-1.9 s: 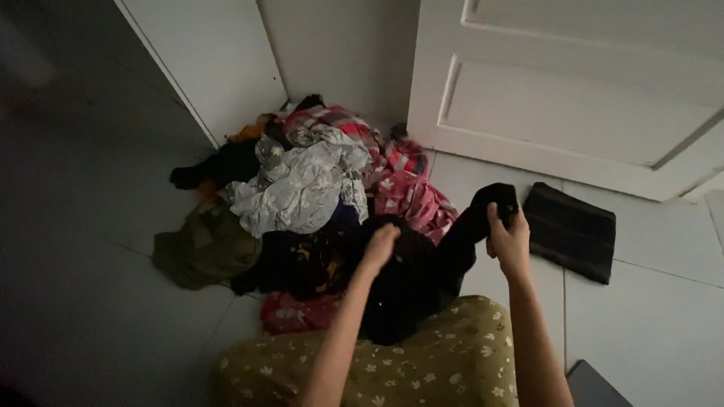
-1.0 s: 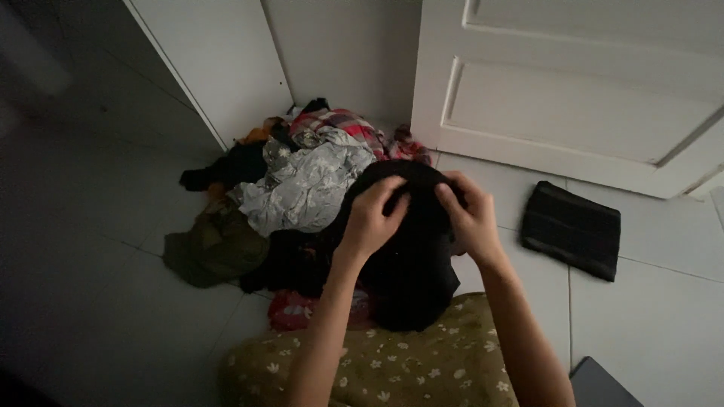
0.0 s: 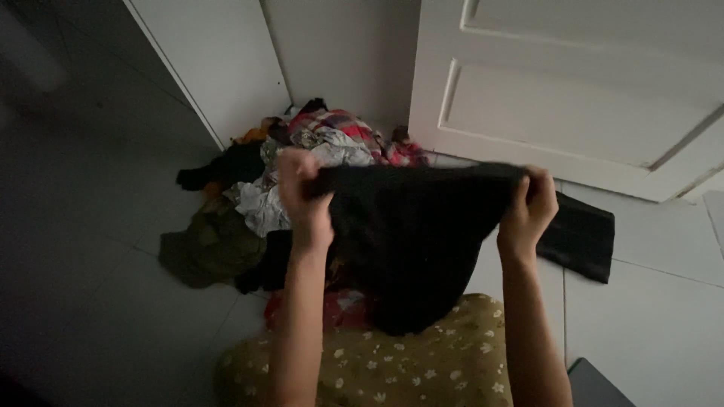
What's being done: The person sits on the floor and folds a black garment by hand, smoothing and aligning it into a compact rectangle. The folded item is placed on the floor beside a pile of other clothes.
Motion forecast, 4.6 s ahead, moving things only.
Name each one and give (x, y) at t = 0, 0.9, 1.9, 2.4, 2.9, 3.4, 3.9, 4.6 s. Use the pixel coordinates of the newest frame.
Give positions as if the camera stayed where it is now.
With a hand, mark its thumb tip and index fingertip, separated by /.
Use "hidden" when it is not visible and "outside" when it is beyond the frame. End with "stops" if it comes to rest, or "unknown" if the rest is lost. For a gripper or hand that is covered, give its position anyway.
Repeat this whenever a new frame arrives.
black button-up shirt: (409, 235) (409, 248) (410, 254) (407, 258) (404, 259) (407, 258) (406, 261) (404, 266)
left hand: (335, 176)/(305, 179) (373, 191)/(353, 184) (363, 298)/(361, 293) (392, 272)/(387, 259) (390, 257)/(385, 259) (396, 259)/(389, 263) (397, 252)/(390, 256) (402, 246)/(399, 245)
right hand: (531, 171)/(516, 175) (438, 211)/(457, 186) (402, 304)/(391, 304) (408, 270)/(412, 262) (396, 262)/(404, 260) (395, 264)/(397, 261) (414, 259)/(416, 253) (404, 252)/(409, 246)

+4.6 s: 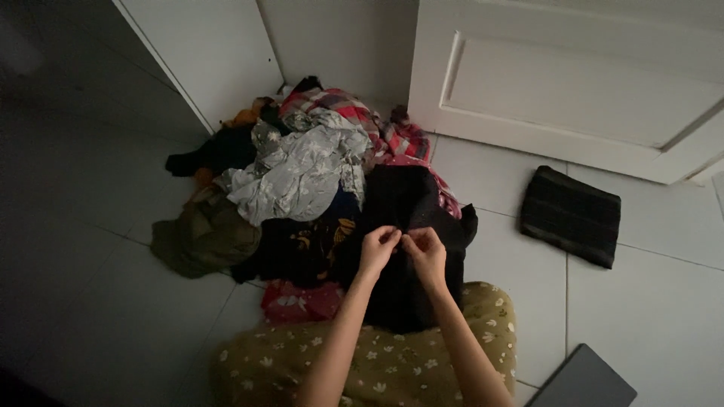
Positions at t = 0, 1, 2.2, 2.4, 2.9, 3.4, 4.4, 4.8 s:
black button-up shirt: (404, 251) (405, 252) (407, 256) stops
left hand: (402, 230)/(399, 230) (406, 231)/(403, 232) (404, 237)/(405, 236) (406, 238)/(406, 236) (407, 244)/(406, 241) (403, 241)/(407, 239) (410, 248)/(411, 243) (411, 245)/(412, 240)
right hand: (404, 237)/(409, 231) (407, 236)/(408, 234) (405, 239)/(398, 227) (408, 241)/(402, 231) (411, 246)/(407, 241) (418, 244)/(408, 238) (413, 256)/(409, 246) (416, 250)/(414, 241)

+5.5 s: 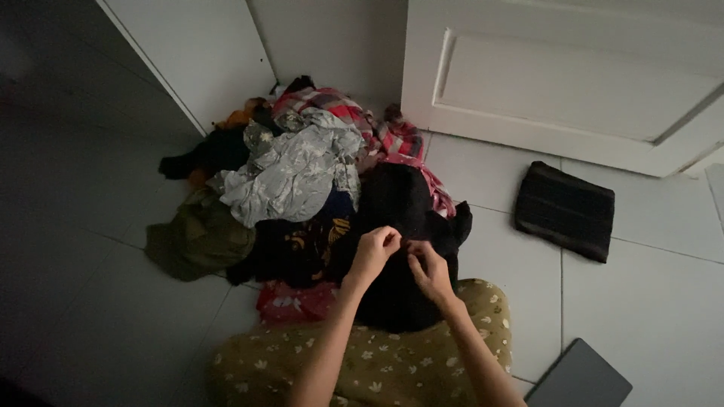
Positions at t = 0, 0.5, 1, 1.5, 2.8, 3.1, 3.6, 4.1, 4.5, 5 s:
left hand: (402, 238)/(398, 242) (395, 241)/(385, 240) (383, 255)/(380, 238) (398, 270)/(386, 240) (382, 217)/(382, 218) (369, 206)/(369, 202) (354, 203)/(366, 195) (344, 210)/(357, 199) (346, 208)/(345, 203) (354, 206)/(347, 209)
right hand: (407, 256)/(409, 249) (395, 269)/(396, 257) (400, 263)/(393, 260) (399, 240)/(409, 246) (402, 228)/(405, 207) (409, 228)/(419, 211) (422, 228)/(428, 211) (424, 246)/(432, 224) (428, 230)/(436, 223) (427, 221)/(430, 220)

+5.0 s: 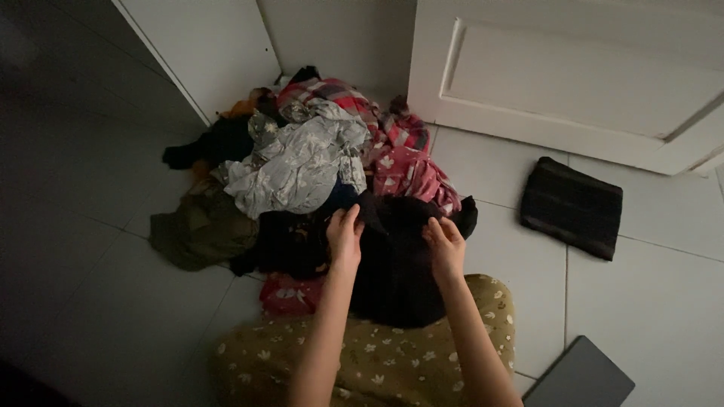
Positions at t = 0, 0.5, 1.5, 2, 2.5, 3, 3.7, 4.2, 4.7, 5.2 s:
black button-up shirt: (398, 258) (407, 260) (405, 259) (403, 260) (396, 262) (417, 261) (395, 260) (400, 258) (402, 262) (403, 265)
left hand: (359, 202)/(351, 205) (426, 198)/(415, 197) (381, 205)/(384, 203) (373, 224)/(355, 221) (384, 225)/(372, 217) (370, 225)/(376, 213) (384, 209)/(368, 195) (379, 207)/(369, 187) (399, 214)/(372, 181) (403, 220)/(379, 183)
right hand: (432, 218)/(435, 218) (416, 211)/(415, 210) (442, 219)/(447, 224) (428, 265)/(423, 268) (416, 247)/(416, 230) (376, 243)/(372, 221) (404, 222)/(413, 210) (436, 217)/(436, 212) (404, 222)/(403, 213) (410, 219)/(418, 213)

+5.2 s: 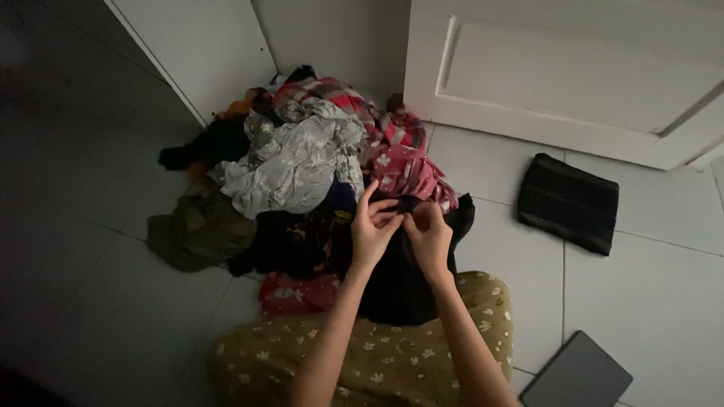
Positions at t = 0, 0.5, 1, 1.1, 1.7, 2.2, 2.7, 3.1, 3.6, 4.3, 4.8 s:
left hand: (400, 217)/(376, 180) (398, 216)/(374, 183) (395, 218)/(362, 190) (393, 218)/(360, 192) (392, 218)/(372, 187) (396, 221)/(398, 195) (396, 225)/(416, 199) (400, 223)/(402, 223) (398, 223)/(398, 223) (394, 226)/(396, 223) (391, 222)/(385, 218)
right hand: (407, 216)/(415, 210) (406, 216)/(406, 211) (400, 215)/(404, 211) (399, 216)/(402, 211) (399, 217)/(400, 212) (397, 221)/(403, 214) (397, 222)/(404, 217) (407, 224)/(408, 217) (406, 227)/(412, 217) (397, 236)/(399, 225) (411, 226)/(414, 219)

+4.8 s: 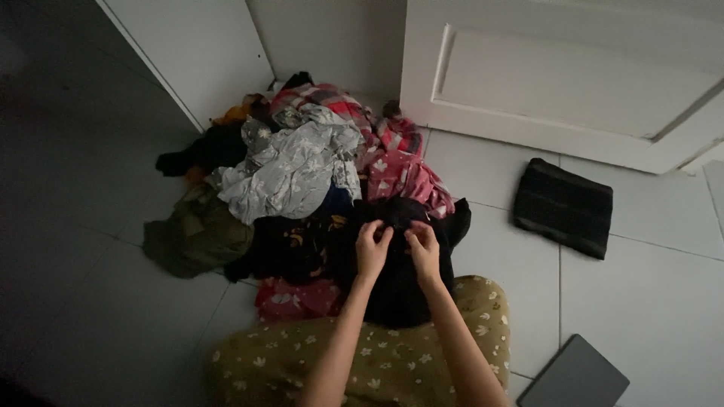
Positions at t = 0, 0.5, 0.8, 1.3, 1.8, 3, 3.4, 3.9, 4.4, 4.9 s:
black button-up shirt: (398, 262) (400, 257) (397, 252) (393, 247) (397, 228) (395, 222) (398, 220) (401, 238) stops
left hand: (389, 226)/(383, 222) (372, 197)/(369, 201) (366, 190)/(363, 200) (362, 188)/(352, 191) (354, 144)/(353, 143) (337, 192)/(331, 195) (360, 227)/(349, 225) (359, 233)/(362, 238) (388, 204)/(367, 196) (385, 187)/(373, 182)
right hand: (408, 230)/(411, 223) (411, 199)/(420, 207) (416, 189)/(419, 190) (413, 173)/(417, 183) (425, 140)/(431, 138) (423, 230)/(428, 217) (440, 223)/(465, 205) (425, 259)/(415, 248) (437, 204)/(440, 210) (430, 176)/(437, 183)

